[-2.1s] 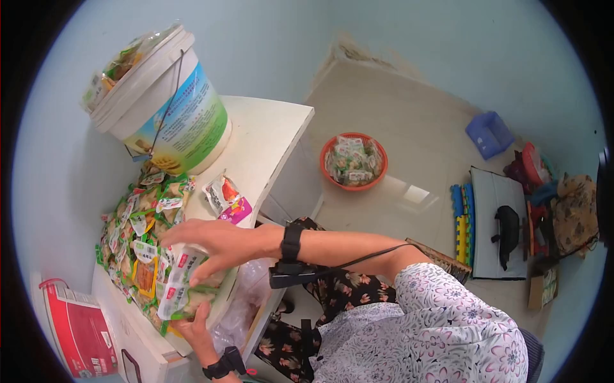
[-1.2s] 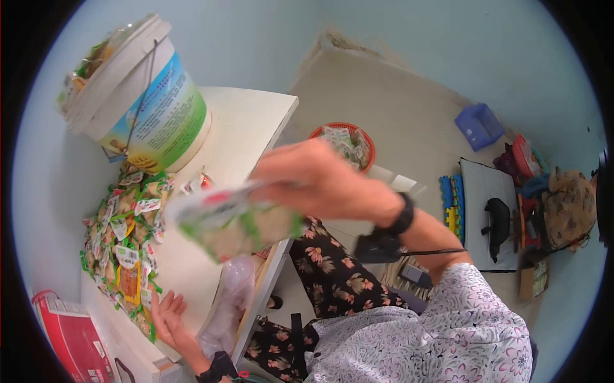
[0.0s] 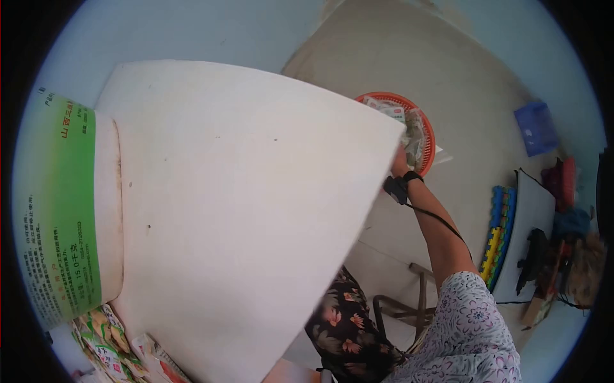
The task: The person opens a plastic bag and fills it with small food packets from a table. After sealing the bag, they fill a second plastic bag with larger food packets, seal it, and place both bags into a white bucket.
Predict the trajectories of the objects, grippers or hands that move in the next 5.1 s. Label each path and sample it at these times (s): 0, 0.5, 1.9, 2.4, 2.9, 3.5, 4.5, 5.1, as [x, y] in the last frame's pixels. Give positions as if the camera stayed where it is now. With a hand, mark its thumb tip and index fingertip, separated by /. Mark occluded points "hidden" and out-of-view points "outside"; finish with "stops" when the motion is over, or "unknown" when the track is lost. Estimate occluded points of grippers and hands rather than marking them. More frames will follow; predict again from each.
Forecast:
clear bag prefilled with green packets: hidden [394, 152] [422, 272] stops

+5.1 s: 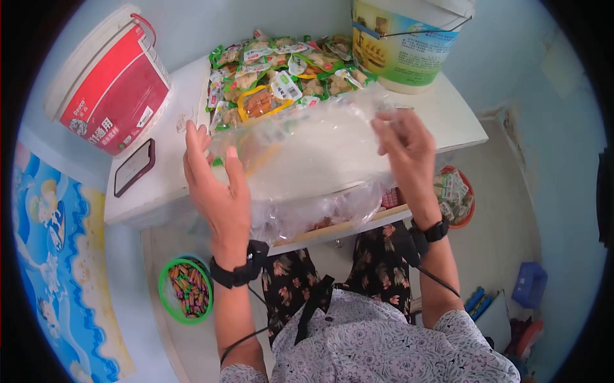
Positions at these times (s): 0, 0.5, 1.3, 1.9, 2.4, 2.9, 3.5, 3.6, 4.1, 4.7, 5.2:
clear zip plastic bag: [302, 148] [328, 147] [333, 146] [333, 146] [332, 147] [329, 146] [348, 161] [348, 161] [348, 161] [341, 156] [351, 151]
pink and white snack packet: [398, 126] [398, 126] [397, 127] [406, 118] [419, 115] [426, 116] stops
green-edged snack packet: [357, 79] [357, 79] [357, 79] [357, 79] [357, 79] [359, 77] [385, 122] [388, 150] [432, 154] [461, 168] [415, 162]
left hand: [227, 148]/[217, 124] [334, 180]/[324, 148] [331, 189]/[320, 151] [344, 185]/[338, 148] [343, 185]/[338, 149] [344, 184]/[338, 150] [334, 149]/[317, 122] [356, 150]/[342, 127] [402, 162]/[387, 143] [388, 160]/[376, 158] [398, 164]/[397, 163]
right hand: [371, 129]/[377, 122] [371, 141]/[381, 111] [408, 130]/[427, 123] [403, 124]/[418, 114] [426, 119]/[439, 107] [362, 84]/[363, 68] [420, 138]/[416, 141] [421, 156]/[416, 159] [442, 162]/[433, 155] [461, 177]/[454, 171] [413, 164]/[405, 163]

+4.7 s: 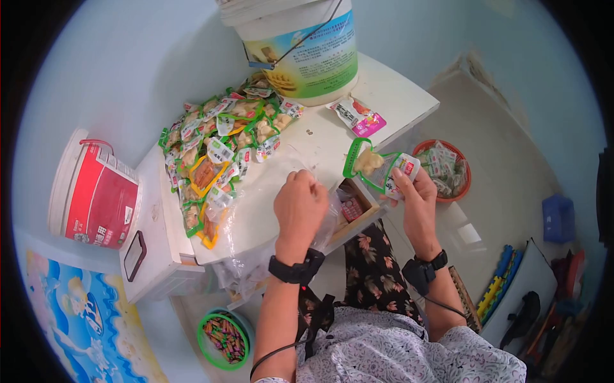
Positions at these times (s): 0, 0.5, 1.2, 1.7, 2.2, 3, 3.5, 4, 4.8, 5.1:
clear zip plastic bag: [273, 199] [263, 201] [230, 209] [232, 229] [259, 220] [269, 208] [264, 200] [266, 204] [261, 211] [267, 208]
green-edged snack packet: [380, 168] [328, 187] [268, 202] [248, 235] [249, 236] [245, 227] stops
green-edged snack packet: [266, 137] [266, 137] [266, 137] [266, 137] [266, 137] [266, 137] [265, 136] [287, 119] [341, 188] [305, 184]
left hand: [321, 183]/[310, 185] [314, 192]/[314, 191] [297, 186]/[296, 182] [270, 191]/[267, 183] [261, 193]/[250, 165] [273, 215]/[258, 196] [277, 213]/[263, 192] [274, 216]/[264, 192] [318, 209]/[316, 203] [340, 210]/[341, 194]
right hand: [398, 170]/[390, 165] [336, 181]/[332, 181] [290, 193]/[285, 187] [267, 210]/[266, 205] [282, 216]/[280, 208] [317, 161]/[315, 159] [277, 140]/[289, 132] [298, 109]/[305, 107] [359, 172]/[360, 174] [330, 179]/[325, 174]

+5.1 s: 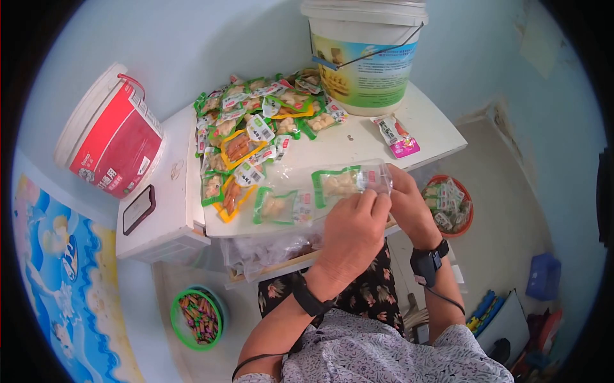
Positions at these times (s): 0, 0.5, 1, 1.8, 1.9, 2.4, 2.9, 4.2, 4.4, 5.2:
clear zip plastic bag: [317, 194] [317, 193] [313, 189] [320, 180] [321, 177] [310, 177] [311, 182] [328, 184] [324, 184] [315, 199]
green-edged snack packet: [347, 183] [303, 175] [295, 173] [302, 167] stops
green-edged snack packet: [323, 121] [323, 121] [323, 121] [323, 121] [323, 121] [317, 120] [347, 130] [413, 190] [390, 187] [307, 207]
left hand: [378, 213]/[384, 199] [353, 205]/[355, 178] [295, 215]/[266, 177] [326, 208]/[313, 178] [326, 209]/[314, 179] [324, 211]/[314, 182] [302, 221]/[306, 201] [367, 203]/[365, 200] [367, 203]/[367, 200] [298, 205]/[278, 185]
right hand: [372, 184]/[367, 179] [328, 175]/[328, 170] [320, 174]/[322, 168] [367, 139]/[358, 135] [367, 125]/[360, 122] [336, 113]/[324, 102] [354, 145]/[363, 131] [425, 189]/[424, 186] [401, 186]/[398, 182] [325, 200]/[337, 205]

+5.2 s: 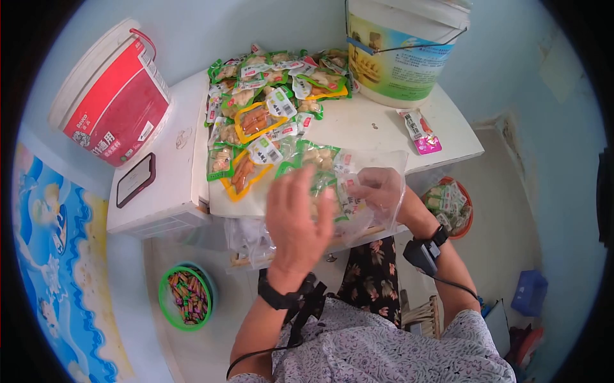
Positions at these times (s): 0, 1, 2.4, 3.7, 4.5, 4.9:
clear zip plastic bag: [343, 187] [352, 171] [360, 172] [368, 170] [362, 168] [358, 161]
green-edged snack packet: [336, 194] [331, 172] [345, 183] stops
green-edged snack packet: hidden hidden [245, 148] [437, 181] [330, 150] [331, 144]
left hand: [327, 191]/[309, 167] [307, 165]/[294, 145] [244, 135]/[248, 122] [404, 190]/[406, 178] [430, 194]/[431, 186] [346, 200]/[346, 180]
right hand: [351, 188]/[361, 195] [361, 161]/[366, 159] [444, 155]/[439, 150] [435, 181]/[430, 183] [360, 164]/[350, 151] [363, 137]/[362, 128]

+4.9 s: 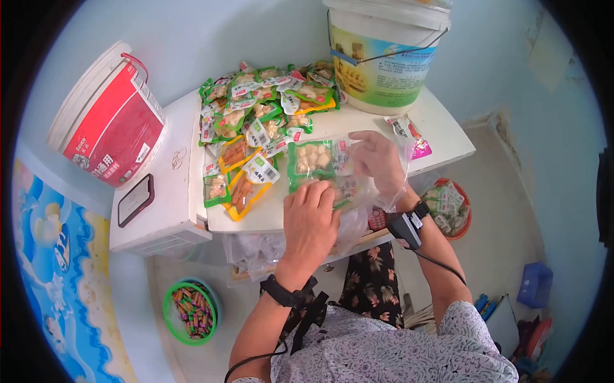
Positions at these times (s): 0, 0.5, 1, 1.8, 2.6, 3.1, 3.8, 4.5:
clear zip plastic bag: [347, 172] [349, 173] [351, 175] [296, 166] [285, 159] [279, 148] [281, 169] [276, 157]
green-edged snack packet: [319, 158] [321, 156] [331, 154] hidden hidden hidden hidden hidden
left hand: [337, 211]/[336, 191] [327, 199]/[323, 175] [322, 172]/[326, 126] [290, 190]/[261, 153] [304, 195]/[292, 165] [294, 185]/[283, 164] [300, 195]/[288, 159] [290, 193]/[279, 168]
right hand: [351, 148]/[350, 139] [410, 156]/[403, 153] [363, 218]/[363, 212] [334, 176]/[345, 159] [330, 173]/[327, 159] [327, 177]/[327, 163] [315, 185]/[325, 157] [327, 177]/[339, 173]

